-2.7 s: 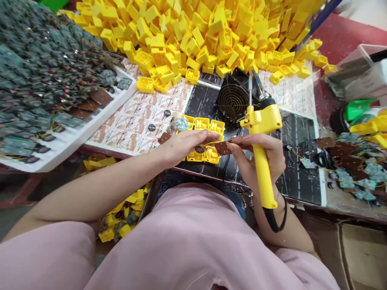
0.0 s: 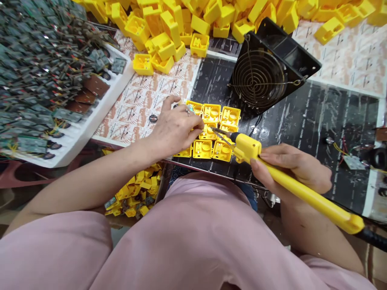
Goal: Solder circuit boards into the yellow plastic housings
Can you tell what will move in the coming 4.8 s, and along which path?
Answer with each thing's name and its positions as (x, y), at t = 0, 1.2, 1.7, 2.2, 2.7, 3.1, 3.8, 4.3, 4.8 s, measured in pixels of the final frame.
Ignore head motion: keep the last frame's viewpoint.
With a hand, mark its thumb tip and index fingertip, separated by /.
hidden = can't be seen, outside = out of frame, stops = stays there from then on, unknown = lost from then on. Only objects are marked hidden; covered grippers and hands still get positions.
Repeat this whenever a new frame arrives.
yellow soldering gun: (279, 177) (295, 172) (293, 166) (293, 168) (262, 147) (288, 153) (305, 199) (314, 197) (261, 197)
green and brown wired circuit board: hidden hidden hidden (94, 46) (168, 74) (227, 142) (181, 154) hidden hidden
left hand: (196, 125)/(197, 132) (199, 128)/(195, 136) (129, 65)/(122, 61) (71, 28)/(67, 32) (160, 65)/(165, 70) (205, 134)/(214, 135) (209, 140)/(208, 138) (191, 142)/(192, 145) (194, 139)/(191, 145)
right hand: (248, 159)/(255, 162) (259, 158)/(265, 155) (274, 151)/(296, 136) (268, 174)/(301, 131) (227, 144)/(226, 138) (236, 144)/(258, 144) (251, 188)/(259, 173) (298, 173)/(301, 156) (233, 177)/(241, 185)

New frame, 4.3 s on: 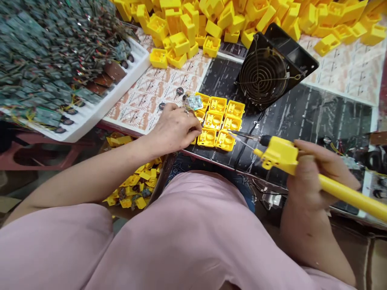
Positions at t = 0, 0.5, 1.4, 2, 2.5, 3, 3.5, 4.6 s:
yellow soldering gun: (311, 177) (261, 177) (282, 174) (283, 179) (273, 174) (270, 160) (267, 149) (254, 144)
left hand: (197, 131)/(196, 134) (199, 129)/(196, 135) (201, 125)/(200, 132) (198, 138)/(193, 141) (199, 137)/(193, 141) (200, 138)/(193, 142) (205, 144)/(214, 133) (163, 46)/(149, 39)
right hand: (297, 156)/(300, 140) (235, 160)/(243, 166) (253, 156)/(261, 146) (253, 167)/(251, 164) (237, 159)/(246, 166) unknown

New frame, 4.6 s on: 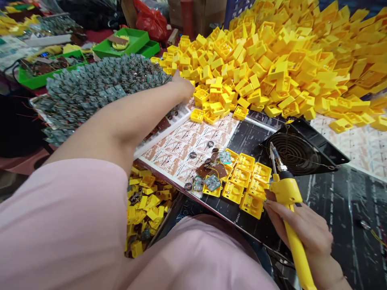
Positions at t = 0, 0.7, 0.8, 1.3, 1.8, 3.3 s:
yellow soldering gun: (290, 222) (284, 225) (283, 218) (269, 197) (291, 208) outside
green and brown wired circuit board: hidden (172, 70) (194, 100) (224, 170) (253, 190) hidden
left hand: (199, 102)/(189, 95) (179, 54)/(167, 62) (192, 95)/(190, 95) (221, 157)/(220, 153) (209, 156)/(218, 154) (249, 165)/(245, 165)
right hand: (270, 201)/(263, 205) (263, 207)/(258, 209) (261, 205)/(254, 200) (235, 190)/(245, 186) (249, 193)/(259, 195) outside

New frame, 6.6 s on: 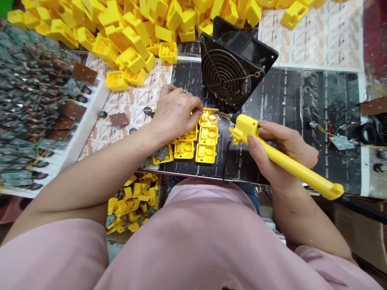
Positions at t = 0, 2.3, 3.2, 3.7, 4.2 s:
yellow soldering gun: (272, 153) (262, 174) (245, 190) (345, 197) (295, 188)
green and brown wired circuit board: (119, 120) (193, 162) (203, 183) hidden hidden
left hand: (198, 109)/(200, 113) (183, 162)/(188, 147) (186, 183)/(198, 173) (192, 132)/(194, 135) (198, 132)/(198, 134)
right hand: (244, 140)/(254, 125) (225, 168)/(222, 154) (207, 194)/(215, 183) (327, 177)/(342, 139) (259, 169)/(272, 161)

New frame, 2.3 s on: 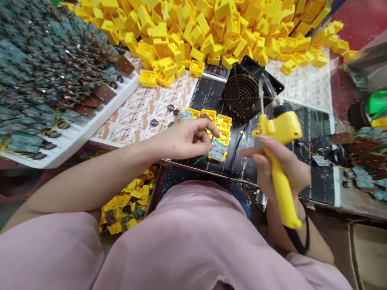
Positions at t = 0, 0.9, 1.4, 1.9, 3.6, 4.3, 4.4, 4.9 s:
yellow soldering gun: (275, 161) (258, 177) (328, 183) (293, 180) (289, 176) (291, 174) (290, 173) (279, 173)
green and brown wired circuit board: (216, 151) (226, 161) hidden hidden hidden hidden hidden hidden
left hand: (208, 150)/(213, 139) (228, 154)/(225, 156) (207, 132)/(206, 136) (211, 134)/(209, 136) (213, 132)/(204, 136) (211, 129)/(208, 132) (210, 128)/(207, 131) (212, 126)/(209, 130)
right hand: (244, 158)/(244, 145) (222, 181)/(235, 168) (316, 169)/(325, 145) (265, 165)/(277, 158) (250, 159)/(259, 163) (260, 159)/(275, 150) (260, 158)/(274, 153) (257, 156)/(265, 163)

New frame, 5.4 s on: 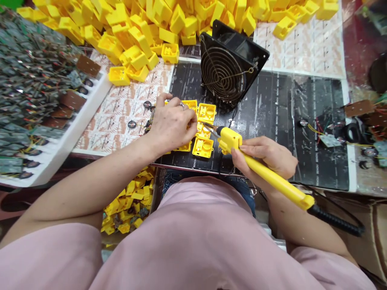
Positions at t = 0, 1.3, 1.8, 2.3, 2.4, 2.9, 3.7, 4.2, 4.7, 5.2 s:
yellow soldering gun: (254, 164) (273, 163) (271, 159) (270, 155) (269, 156) (251, 158) (296, 179) (247, 184) (331, 198) (270, 199)
green and brown wired circuit board: hidden hidden hidden hidden (61, 49) (94, 55) (231, 142) (215, 165) hidden hidden
left hand: (193, 119)/(194, 125) (193, 121)/(193, 125) (196, 119)/(197, 115) unknown
right hand: (226, 149)/(238, 155) (244, 143)/(248, 150) unknown

